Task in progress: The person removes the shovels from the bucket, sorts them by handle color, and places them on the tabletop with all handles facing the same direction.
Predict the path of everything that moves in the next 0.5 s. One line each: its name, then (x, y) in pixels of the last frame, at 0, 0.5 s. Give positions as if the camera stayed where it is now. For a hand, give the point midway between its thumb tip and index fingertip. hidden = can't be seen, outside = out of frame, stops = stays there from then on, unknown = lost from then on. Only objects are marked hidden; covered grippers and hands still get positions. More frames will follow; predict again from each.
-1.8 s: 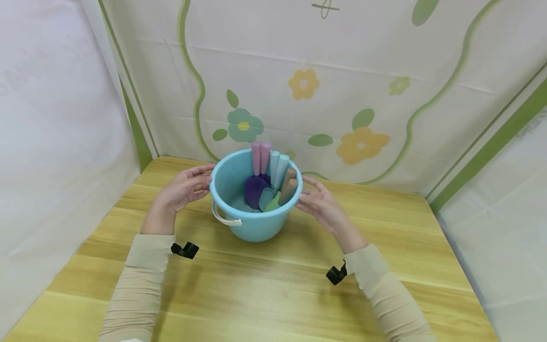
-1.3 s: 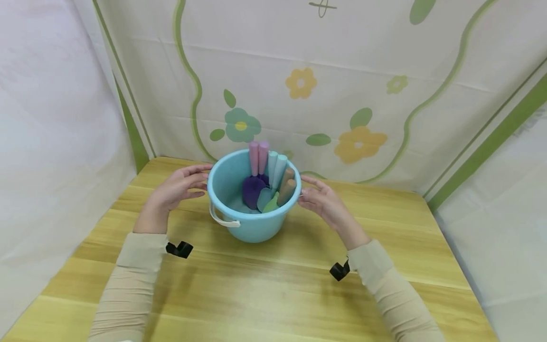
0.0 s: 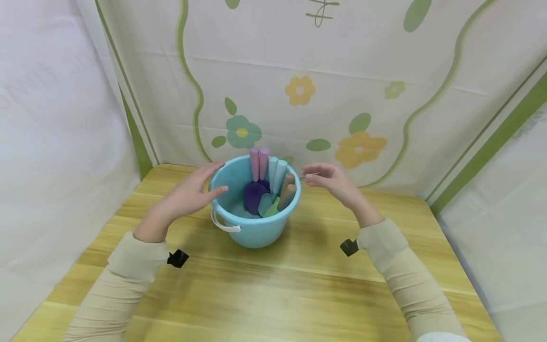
right hand: (304, 175) (295, 183)

